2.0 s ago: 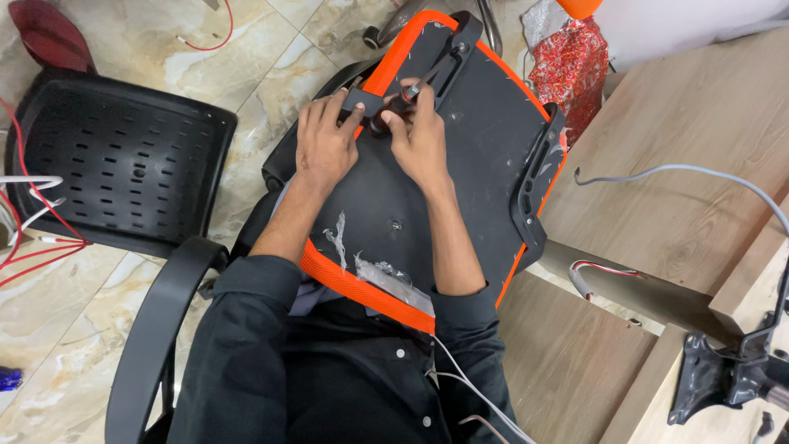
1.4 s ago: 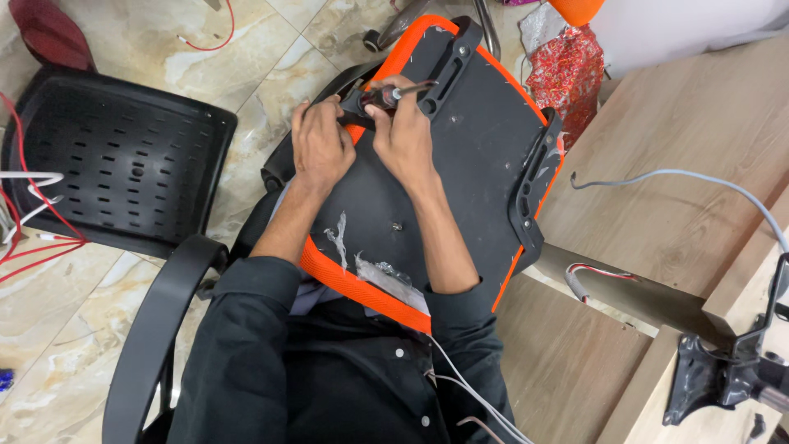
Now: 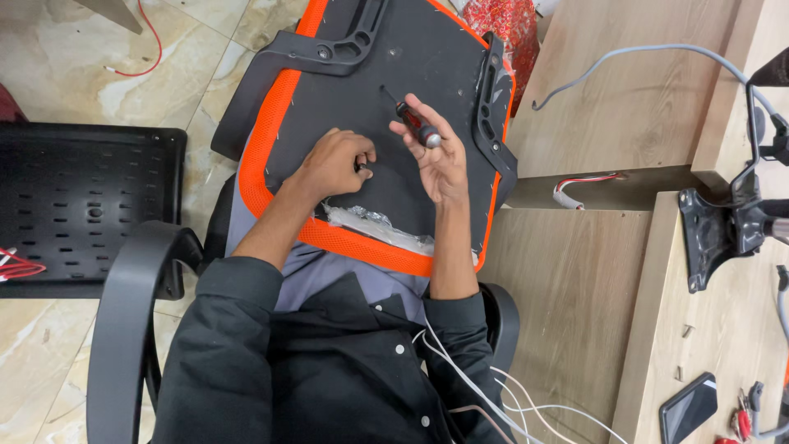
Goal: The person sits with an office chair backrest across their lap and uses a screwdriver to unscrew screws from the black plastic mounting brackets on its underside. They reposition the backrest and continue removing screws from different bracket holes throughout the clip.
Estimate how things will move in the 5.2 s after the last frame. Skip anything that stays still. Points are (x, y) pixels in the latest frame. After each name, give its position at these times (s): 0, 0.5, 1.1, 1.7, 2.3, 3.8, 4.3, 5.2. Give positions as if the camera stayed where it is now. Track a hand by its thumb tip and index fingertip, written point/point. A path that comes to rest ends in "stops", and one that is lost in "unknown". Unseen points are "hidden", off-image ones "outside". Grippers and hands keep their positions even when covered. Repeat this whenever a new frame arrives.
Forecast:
orange-edged black chair cushion with brackets: (380, 126) (386, 137) stops
red and black screwdriver: (409, 117) (437, 126) (431, 132) (417, 122) (410, 120) (419, 135) (416, 130) (418, 139)
left hand: (365, 176)/(365, 166) (373, 175)/(364, 152) (377, 173)/(369, 163) (379, 170)/(373, 159) (373, 160)/(376, 155) (382, 158)/(382, 157) stops
right hand: (430, 145)/(419, 109) (461, 125)/(456, 111) (438, 125)/(455, 107) (398, 139)/(413, 108) (392, 140)/(405, 110) (400, 149)/(414, 122) (407, 148)/(407, 121) (400, 153)/(407, 125)

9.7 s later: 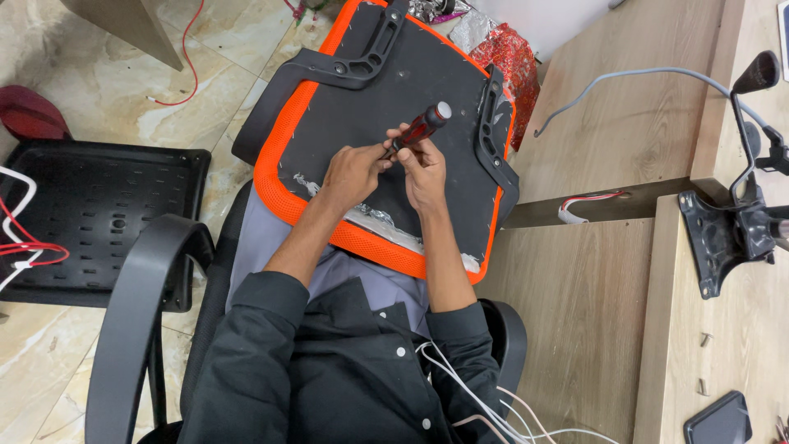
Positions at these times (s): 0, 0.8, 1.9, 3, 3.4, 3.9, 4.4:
right hand: (400, 150)/(402, 127) (394, 154)/(402, 126) (415, 147)/(418, 119) stops

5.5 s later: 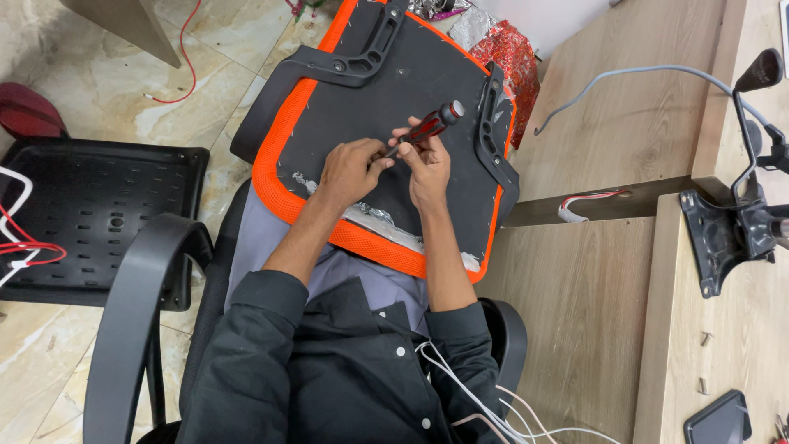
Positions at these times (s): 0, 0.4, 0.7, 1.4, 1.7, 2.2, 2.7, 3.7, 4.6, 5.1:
left hand: (387, 160)/(380, 158) (385, 160)/(381, 158) (384, 156)/(383, 156) (382, 159)/(385, 157) (381, 158)/(382, 158) (382, 161)/(384, 159) (380, 158)/(382, 157) (386, 160)/(380, 157) (382, 159)/(382, 158) (372, 170)/(376, 165)
right hand: (401, 145)/(410, 120) (405, 145)/(412, 119) (398, 149)/(408, 122) (401, 148)/(405, 121) (401, 145)/(406, 120) (398, 151)/(406, 123) (394, 149)/(402, 121) (396, 147)/(406, 125) (399, 144)/(402, 118) (391, 150)/(395, 127)

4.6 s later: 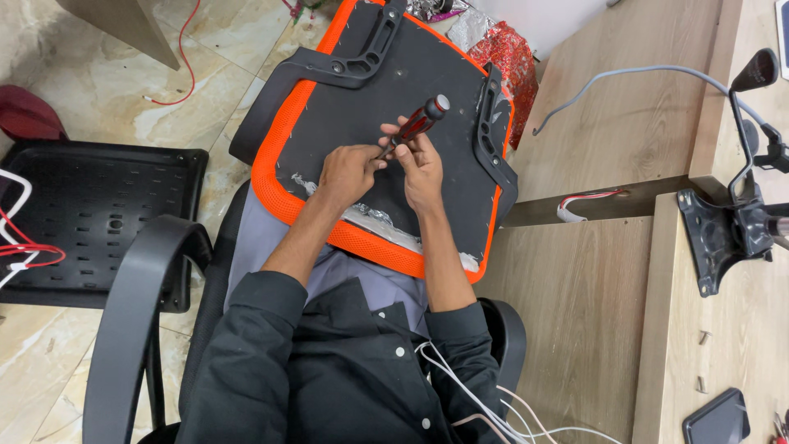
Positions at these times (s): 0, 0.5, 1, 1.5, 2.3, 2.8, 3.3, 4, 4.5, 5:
red and black screwdriver: (406, 132) (401, 138) (398, 130) (409, 139) (404, 136) (396, 138) (392, 133) (425, 136) (364, 147) (419, 137)
left hand: (381, 160)/(381, 159) (371, 171)/(375, 166) (370, 168)/(375, 165) (373, 171)/(374, 165) (373, 171)/(373, 165) (370, 168)/(366, 166) (366, 164)/(363, 163) (375, 147)/(376, 139) (334, 118)/(307, 90) (371, 178)/(374, 176)
right hand: (398, 145)/(401, 120) (390, 151)/(394, 128) (385, 145)/(394, 124) (394, 148)/(401, 122) (393, 150)/(395, 120) (382, 153)/(380, 136) (377, 143)/(379, 131) (458, 135)/(460, 122) (370, 171)/(374, 161) (395, 145)/(404, 133)

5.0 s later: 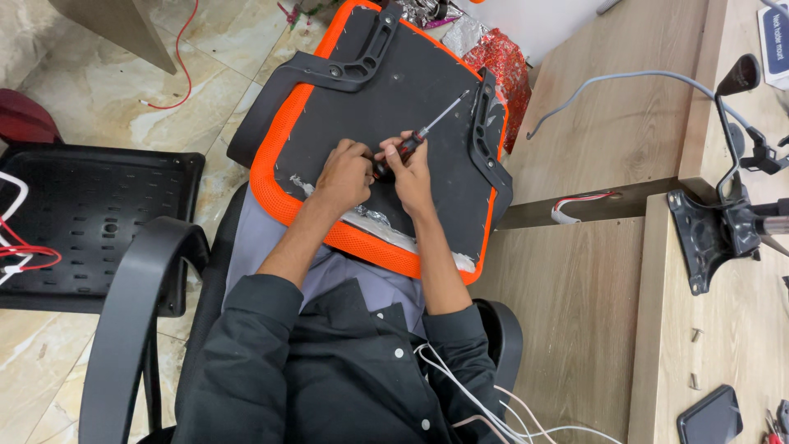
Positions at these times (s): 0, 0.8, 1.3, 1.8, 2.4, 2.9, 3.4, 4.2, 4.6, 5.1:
red and black screwdriver: (415, 139) (413, 138) (405, 139) (401, 140) (381, 147) (387, 154) (425, 144) (391, 151) (391, 150) (402, 134)
left hand: (368, 180)/(371, 178) (365, 184)/(367, 182) (363, 178)/(362, 179) (366, 179)/(361, 181) (342, 159)/(349, 136) (349, 167)/(360, 152) (350, 165)/(356, 142) (329, 151)/(345, 135) (335, 153)/(350, 141) (363, 175)/(360, 173)
right hand: (392, 147)/(401, 135) (381, 153)/(400, 144) (376, 156)/(392, 139) (374, 157)/(391, 134) (367, 159)/(375, 145) (364, 169)/(373, 153) (393, 149)/(413, 131) (367, 163)/(371, 146) (373, 163)/(385, 141) (380, 158)/(396, 144)

